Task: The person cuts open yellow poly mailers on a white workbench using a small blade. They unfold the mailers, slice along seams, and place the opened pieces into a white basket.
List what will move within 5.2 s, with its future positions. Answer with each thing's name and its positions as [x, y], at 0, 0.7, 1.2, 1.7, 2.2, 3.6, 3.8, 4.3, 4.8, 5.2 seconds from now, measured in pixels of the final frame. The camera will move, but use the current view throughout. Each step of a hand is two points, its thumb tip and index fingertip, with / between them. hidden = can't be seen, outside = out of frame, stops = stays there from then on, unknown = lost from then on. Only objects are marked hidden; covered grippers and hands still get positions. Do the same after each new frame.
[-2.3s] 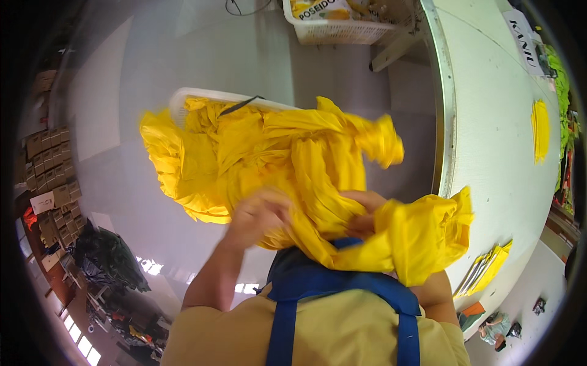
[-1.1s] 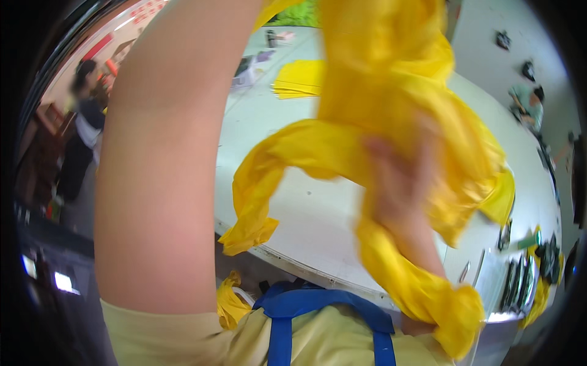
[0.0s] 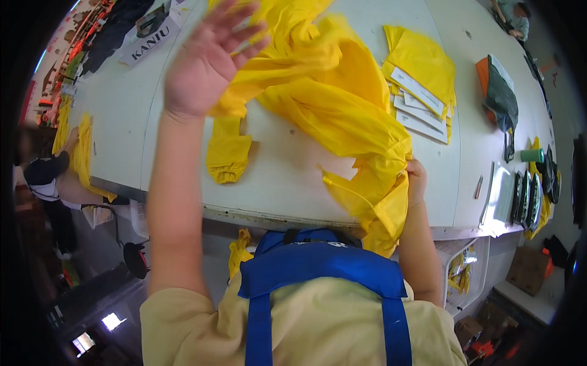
yellow hooded raincoat: [321, 96] [264, 89] [329, 73] [325, 84] [314, 102] [339, 131] [340, 128] [339, 121] stops
right hand: [401, 171]/[383, 143] [338, 164]/[324, 142] [360, 190]/[366, 177] [381, 160]/[360, 148] [374, 186]/[395, 173] [406, 219]/[402, 216] [428, 196]/[428, 190] [391, 224]/[390, 221] [418, 191]/[412, 181] [408, 172]/[415, 161]

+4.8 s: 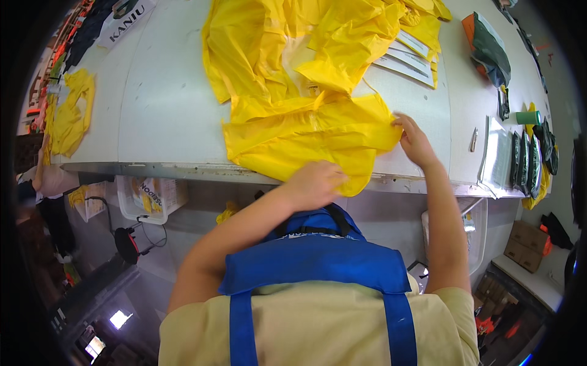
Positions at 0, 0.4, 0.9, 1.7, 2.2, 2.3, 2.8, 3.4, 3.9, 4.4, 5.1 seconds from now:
yellow hooded raincoat: [303, 59] [308, 66] [301, 71] [306, 63] [303, 57] [302, 57] [302, 60] [302, 54] [306, 50] [308, 49] [301, 42]
left hand: [335, 190]/[345, 176] [342, 214]/[344, 206] [271, 183]/[265, 178] [334, 162]/[336, 132] [302, 130]/[300, 104] [317, 135]/[321, 113] [320, 158]/[329, 137] [327, 174]/[328, 162] [323, 150]/[322, 144] [323, 143]/[322, 136] [305, 126]/[304, 119]
right hand: [405, 135]/[396, 122] [393, 118]/[400, 107] [330, 185]/[330, 160] [388, 141]/[397, 137] [343, 167]/[328, 161] [346, 169]/[328, 161] [349, 161]/[350, 154] [326, 92]/[332, 83] [353, 155]/[355, 135] [337, 140]/[336, 132] [340, 122]/[340, 114]

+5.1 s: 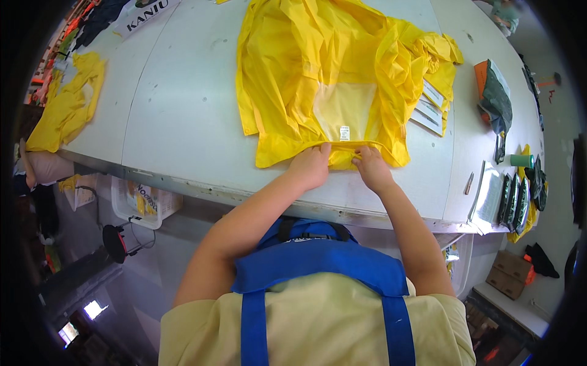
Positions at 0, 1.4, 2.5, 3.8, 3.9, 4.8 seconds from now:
yellow hooded raincoat: [330, 78] [333, 85] [327, 98] [329, 97] [330, 97] [335, 101]
left hand: [324, 163]/[324, 156] [313, 157]/[312, 153] [335, 180]/[339, 166] [369, 189]/[363, 187] [367, 188]/[362, 186] [361, 183]/[357, 181]
right hand: [355, 161]/[356, 154] [367, 169]/[365, 163] [362, 177]/[360, 175] [370, 192]/[374, 188] [371, 193]/[376, 188] [373, 186]/[376, 185]

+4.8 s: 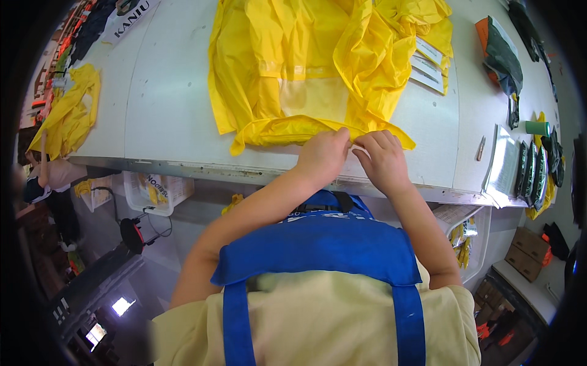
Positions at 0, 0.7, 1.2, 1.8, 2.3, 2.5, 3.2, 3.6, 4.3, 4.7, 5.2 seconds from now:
yellow hooded raincoat: [307, 62] [308, 62] [304, 61] [312, 60] [316, 73] [321, 76] [344, 65] stops
small metal thread snips: [481, 148] [481, 148] [481, 148] [481, 148] [478, 144] [481, 144] [425, 131] [421, 130] [419, 131] [425, 132] [418, 131]
left hand: [347, 147]/[342, 145] [312, 137]/[309, 134] [310, 141]/[306, 138] [297, 139]/[298, 122] [354, 136]/[353, 114] [350, 125]/[355, 105] [399, 107]/[393, 105] [399, 107]/[393, 106] [400, 111]/[394, 110] stops
right hand: [360, 149]/[364, 148] [372, 151]/[376, 149] [335, 144]/[338, 142] [350, 150]/[351, 144] [479, 148]/[490, 151] [478, 150]/[480, 151] [412, 143]/[417, 125] [409, 143]/[415, 124] [405, 144]/[412, 126] [411, 142]/[417, 124] [405, 142]/[410, 124]

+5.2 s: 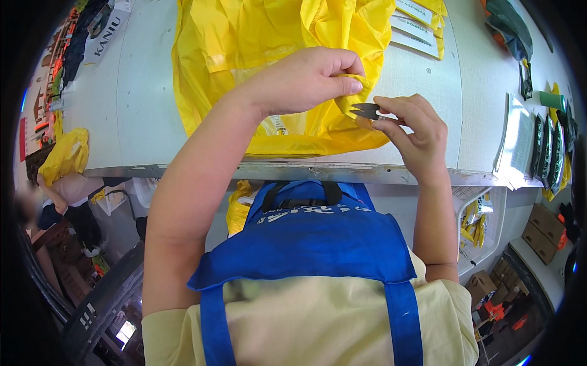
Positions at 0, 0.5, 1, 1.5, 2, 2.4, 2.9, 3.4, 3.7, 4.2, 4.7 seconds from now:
yellow hooded raincoat: [275, 46] [275, 46] [275, 46] [274, 45] [274, 44] [274, 44] [280, 48] [272, 64] [286, 63] [279, 64] [258, 65]
small metal thread snips: [376, 113] [368, 119] [371, 120] [370, 129] [360, 123] [373, 115] [380, 202] [401, 168] [405, 142] [158, 170] [131, 157]
left hand: [361, 88]/[354, 89] [359, 87]/[350, 85] [358, 88]/[350, 85] [356, 86]/[351, 88] [355, 83]/[357, 87] [352, 85]/[355, 88] [284, 98]/[283, 104] [257, 127]/[242, 100] [223, 153]/[217, 153] [225, 148]/[220, 149] [226, 161]/[219, 159]
right hand: [377, 124]/[380, 101] [375, 129]/[379, 107] [374, 127]/[378, 108] [375, 131]/[375, 106] [369, 121]/[370, 100] [374, 122]/[382, 97] [372, 179]/[374, 180] [394, 165]/[399, 166] [403, 146]/[407, 148] [238, 146]/[243, 143] [221, 139]/[224, 125]

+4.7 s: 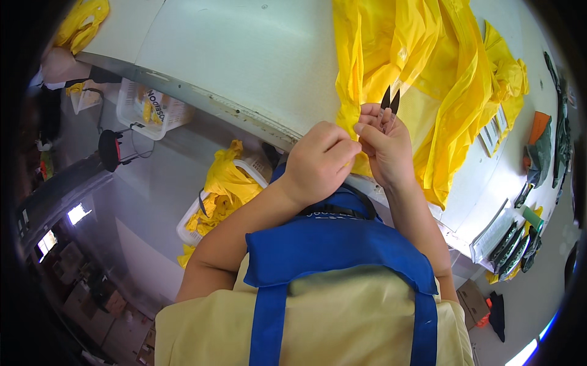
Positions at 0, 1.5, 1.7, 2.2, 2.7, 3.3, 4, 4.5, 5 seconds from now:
yellow hooded raincoat: [417, 82] [479, 91] [443, 78] [404, 61] [378, 61] [379, 68] [381, 57] [384, 56] [372, 55]
small metal thread snips: [389, 105] hidden [505, 243] [445, 127] [417, 72] [399, 104] [409, 99] [410, 105] [443, 107]
left hand: [352, 151]/[355, 148] [524, 71]/[517, 76] [383, 88]/[376, 93] [260, 21]/[254, 3] [363, 90]/[364, 53] [374, 83]/[372, 77] [380, 83]/[377, 79] [381, 86]/[380, 80] [372, 110]/[373, 93]
right hand: [358, 125]/[360, 110] [487, 248]/[489, 239] [497, 240]/[502, 230] [436, 132]/[442, 113] [419, 78]/[413, 81] [402, 110]/[402, 113] [412, 106]/[409, 107] [407, 114]/[410, 109] [416, 108]/[415, 99]

